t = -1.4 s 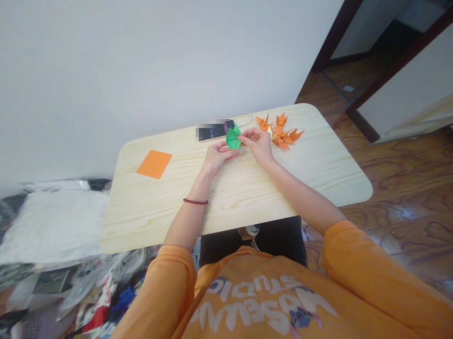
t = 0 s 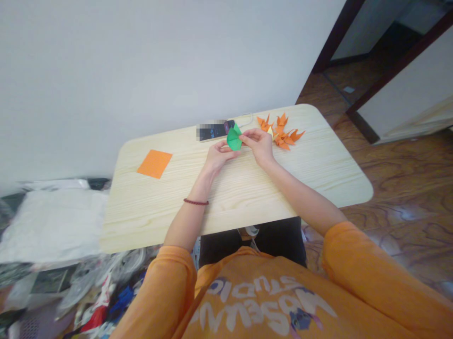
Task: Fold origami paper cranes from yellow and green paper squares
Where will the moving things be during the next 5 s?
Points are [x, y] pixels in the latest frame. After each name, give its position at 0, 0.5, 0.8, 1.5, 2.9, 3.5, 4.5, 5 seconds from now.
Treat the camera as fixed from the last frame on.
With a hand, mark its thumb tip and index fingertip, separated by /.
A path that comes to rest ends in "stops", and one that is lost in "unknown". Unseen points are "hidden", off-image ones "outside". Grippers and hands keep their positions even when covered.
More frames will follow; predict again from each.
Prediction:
green origami paper: [234, 138] [232, 138] [231, 138] [231, 138] [237, 135] [232, 140] [230, 149] [233, 148]
left hand: [243, 154]/[236, 143] [241, 148]/[236, 142] [241, 149]/[234, 143] [238, 149]/[234, 144] [237, 148]/[231, 145] [237, 146]/[228, 135] [238, 151]/[224, 131] [239, 151]/[226, 130]
right hand: [237, 136]/[242, 136] [235, 138]/[240, 138] [235, 138]/[241, 138] [236, 139]/[240, 138] [243, 134]/[254, 129] [235, 141]/[247, 139] [234, 145]/[233, 143] [233, 142]/[236, 143]

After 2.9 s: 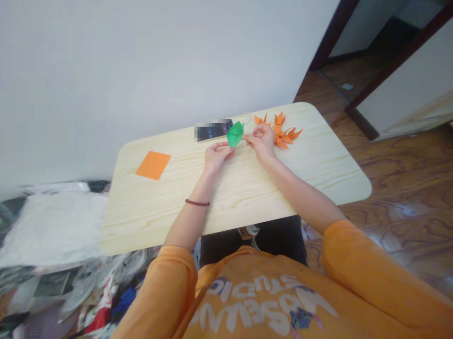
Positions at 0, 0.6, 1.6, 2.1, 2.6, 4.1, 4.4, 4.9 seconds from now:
green origami paper: [235, 135] [229, 140] [228, 149] stops
left hand: [235, 148]/[229, 145] [235, 146]/[226, 135] [236, 150]/[222, 131] [237, 151]/[224, 130] [240, 150]/[227, 133] [231, 147]/[226, 144] stops
right hand: [241, 133]/[251, 128] [233, 141]/[245, 138] [231, 145]/[231, 143] [231, 142]/[234, 142] [231, 142]/[235, 144] [232, 146]/[235, 145] [232, 147]/[235, 146] [232, 150]/[234, 146]

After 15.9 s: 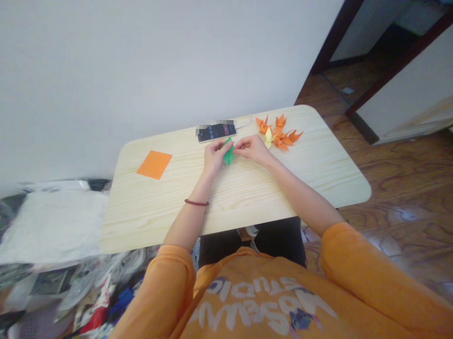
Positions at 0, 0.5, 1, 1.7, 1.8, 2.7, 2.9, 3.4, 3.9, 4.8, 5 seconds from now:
green origami paper: [229, 153] [229, 148] [225, 142] [234, 142] stops
left hand: [233, 142]/[232, 143] [228, 137]/[226, 138] [227, 146]/[222, 137] [233, 147]/[234, 143] [232, 147]/[234, 143] [234, 145]/[235, 140] [235, 145]/[236, 140] [235, 147]/[238, 142] [233, 141]/[229, 139] [232, 140]/[229, 135] [234, 141]/[230, 135]
right hand: [233, 151]/[235, 150] [233, 148]/[236, 149] [235, 136]/[237, 141] [238, 142]/[236, 139] [238, 141]/[236, 139] [238, 139]/[235, 139] [239, 140]/[235, 139] [239, 142]/[237, 142] [236, 137]/[237, 137] [235, 141]/[238, 140] [235, 142]/[239, 141]

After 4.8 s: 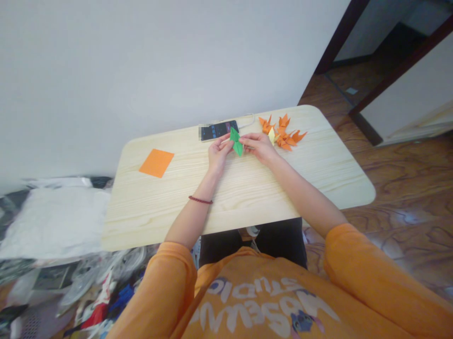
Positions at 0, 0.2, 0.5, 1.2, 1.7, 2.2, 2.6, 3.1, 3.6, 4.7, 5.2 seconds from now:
left hand: [235, 140]/[231, 134] [237, 141]/[233, 134] [238, 142]/[232, 135] [236, 142]/[227, 144] [237, 142]/[232, 139] [234, 141]/[228, 140] [235, 142]/[229, 140] [236, 143]/[230, 141] [236, 143]/[232, 141] [240, 146]/[230, 145] [242, 151]/[232, 147]

